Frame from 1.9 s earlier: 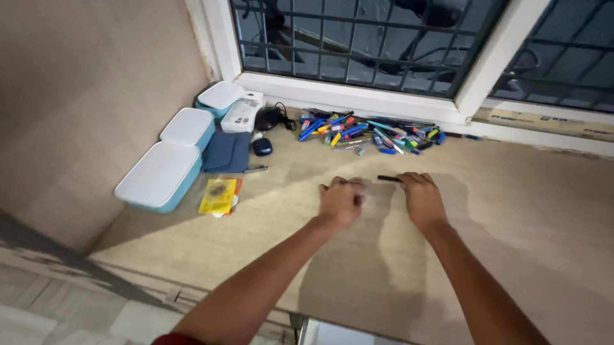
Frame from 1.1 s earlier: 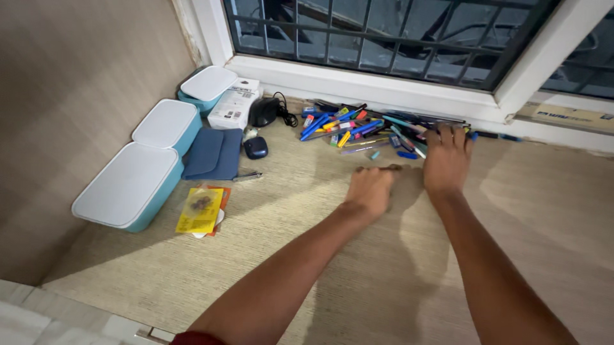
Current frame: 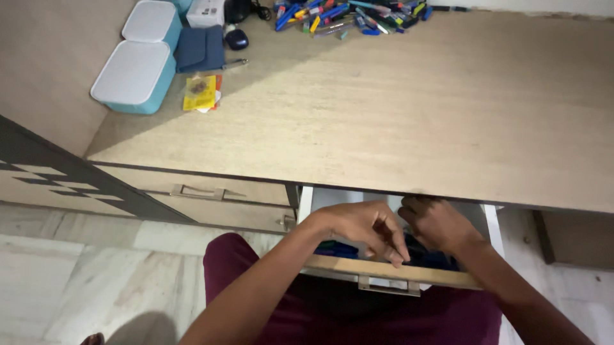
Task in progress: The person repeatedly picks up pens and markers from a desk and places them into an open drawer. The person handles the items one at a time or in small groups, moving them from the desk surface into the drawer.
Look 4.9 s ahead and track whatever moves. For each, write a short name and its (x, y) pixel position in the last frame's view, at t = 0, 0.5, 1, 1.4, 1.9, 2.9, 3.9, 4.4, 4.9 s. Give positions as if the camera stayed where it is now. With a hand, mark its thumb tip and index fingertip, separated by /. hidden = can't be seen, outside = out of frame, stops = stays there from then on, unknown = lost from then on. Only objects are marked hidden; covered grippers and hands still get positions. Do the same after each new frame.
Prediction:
yellow pen cap: hidden (377, 269) (377, 269) (370, 268) (374, 241) (310, 18) (323, 25) stops
thin black pen refill: hidden (392, 254) (390, 261) (388, 266) (406, 231) (413, 27) hidden hidden hidden
left hand: (391, 259)/(401, 257) (386, 236)/(384, 227) (384, 264)/(375, 261) (380, 269)/(370, 268) (372, 241)/(369, 244) (309, 28)/(304, 21) (320, 35)/(316, 29) (347, 112)/(363, 103) (398, 246)/(411, 245)
right hand: (412, 225)/(402, 210) (424, 231)/(414, 225) (407, 252)/(406, 245) (407, 260)/(411, 263) (429, 233)/(422, 226) (415, 31)/(417, 26) (405, 53)/(406, 48) (369, 132)/(372, 130) (422, 223)/(413, 212)

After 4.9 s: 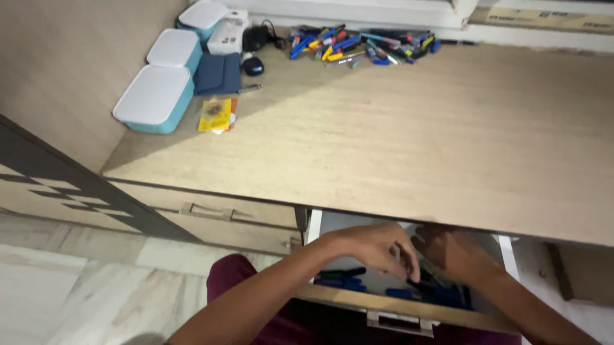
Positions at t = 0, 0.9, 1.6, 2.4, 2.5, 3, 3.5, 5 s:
short dark pen piece: hidden hidden hidden (410, 243) (404, 247) (321, 138) (306, 69) hidden
light green pen cap: hidden hidden hidden (428, 245) (426, 252) (433, 168) (420, 90) hidden
left hand: (406, 280)/(420, 279) (402, 276)/(406, 270) (419, 265)/(425, 268) (395, 241)/(402, 237) (396, 243)/(397, 247) (319, 137)/(320, 133) (300, 74)/(300, 72) (348, 123)/(353, 117)
right hand: (430, 256)/(420, 244) (424, 269)/(429, 271) (433, 255)/(433, 254) (429, 254)/(424, 244) (427, 256)/(422, 244) (438, 176)/(438, 164) (421, 97)/(426, 88) (394, 158)/(384, 152)

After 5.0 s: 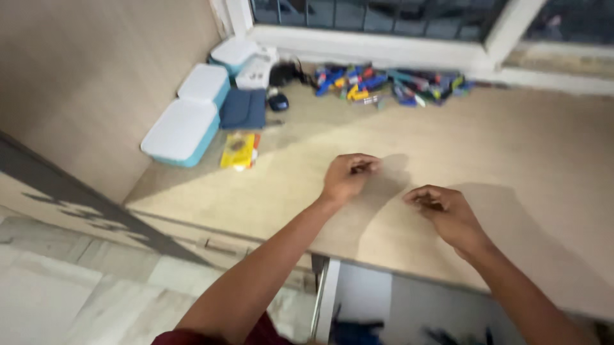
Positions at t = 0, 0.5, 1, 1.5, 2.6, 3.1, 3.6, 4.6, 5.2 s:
black pen cap: outside outside outside outside (394, 329) (403, 320) (402, 322) (481, 213) (466, 109)
small blue and white pen piece: hidden hidden hidden hidden hidden hidden hidden (367, 170) (328, 94)
left hand: (372, 169)/(378, 163) outside (400, 289)/(402, 279) (360, 310)/(355, 301) (353, 312)/(352, 300) (351, 309)/(352, 294) (361, 291)/(359, 278) (369, 175)/(367, 180) (331, 102)/(327, 102)
right hand: (421, 211)/(409, 203) outside/(455, 335) (432, 309)/(421, 296) outside/(370, 331) (400, 328)/(401, 319) (408, 318)/(410, 313) (406, 322)/(409, 314) (481, 227)/(482, 214) (466, 121)/(473, 122)

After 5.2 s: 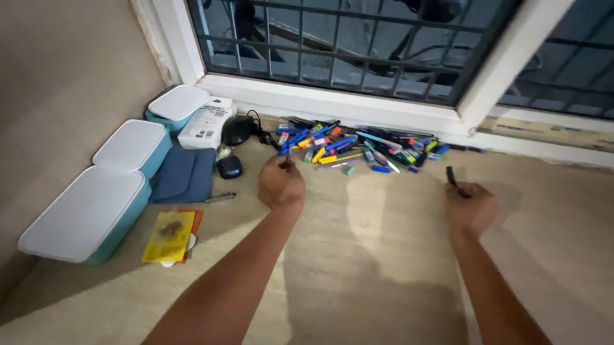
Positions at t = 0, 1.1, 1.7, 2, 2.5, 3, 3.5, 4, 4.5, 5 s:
small blue and white pen piece: (288, 155) (293, 173) stops
thin blue pen refill: hidden hidden hidden hidden hidden hidden hidden hidden outside (348, 332)
left hand: (292, 162)/(287, 161) (344, 246)/(346, 228) outside outside outside outside outside outside outside (311, 320)/(316, 315)
right hand: (449, 186)/(457, 187) (387, 267)/(385, 258) outside outside outside outside outside outside outside outside

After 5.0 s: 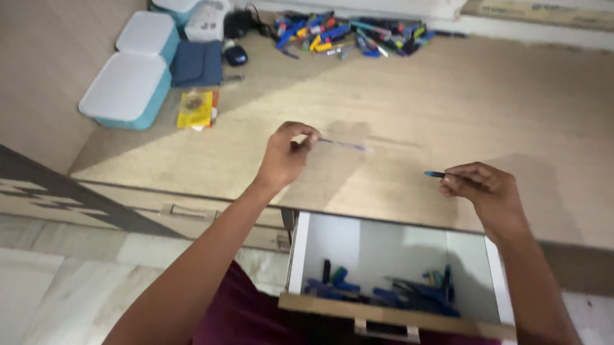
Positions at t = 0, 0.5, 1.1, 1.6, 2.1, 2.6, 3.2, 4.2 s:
thin blue pen refill: (341, 144) (291, 48) (287, 36) (293, 35) hidden hidden hidden hidden
blue-tipped dark pen piece: (436, 174) (408, 75) hidden hidden hidden hidden hidden hidden
left hand: (313, 138)/(316, 134) (272, 52)/(272, 52) (287, 39)/(278, 30) (287, 46)/(284, 39) (361, 120)/(365, 116) (418, 274)/(424, 269) (356, 215)/(355, 199) (367, 261)/(370, 258)
right hand: (450, 180)/(448, 174) (412, 83)/(414, 83) (404, 46)/(409, 36) (401, 73)/(400, 69) (373, 146)/(369, 140) (414, 271)/(416, 260) (415, 247)/(414, 241) (400, 269)/(401, 269)

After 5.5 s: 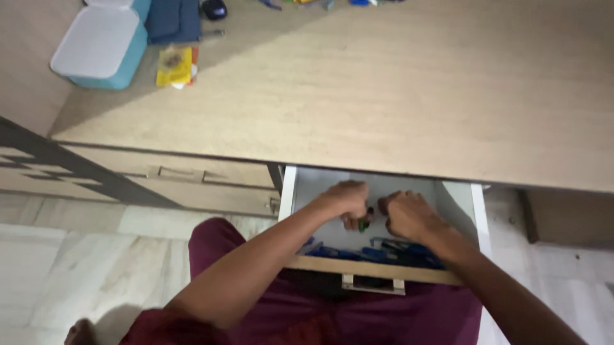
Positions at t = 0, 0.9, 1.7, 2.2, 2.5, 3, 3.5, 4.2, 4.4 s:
dark green pen cap: (363, 225) outside hidden hidden hidden hidden hidden hidden hidden
short black pen cap: hidden hidden hidden (368, 181) (368, 187) (367, 195) (376, 188) (378, 191) (383, 181)
left hand: (361, 218)/(356, 220) outside outside (362, 66)/(360, 74) (372, 209)/(370, 208) (349, 193)/(354, 182) (362, 217)/(365, 210) (377, 219)/(373, 218) (371, 204)/(370, 202)
right hand: (395, 221)/(388, 213) (395, 18)/(398, 13) outside (358, 92)/(352, 93) (409, 230)/(386, 211) (380, 193)/(369, 184) (379, 192)/(377, 192) (384, 193)/(384, 190) (384, 191)/(384, 192)

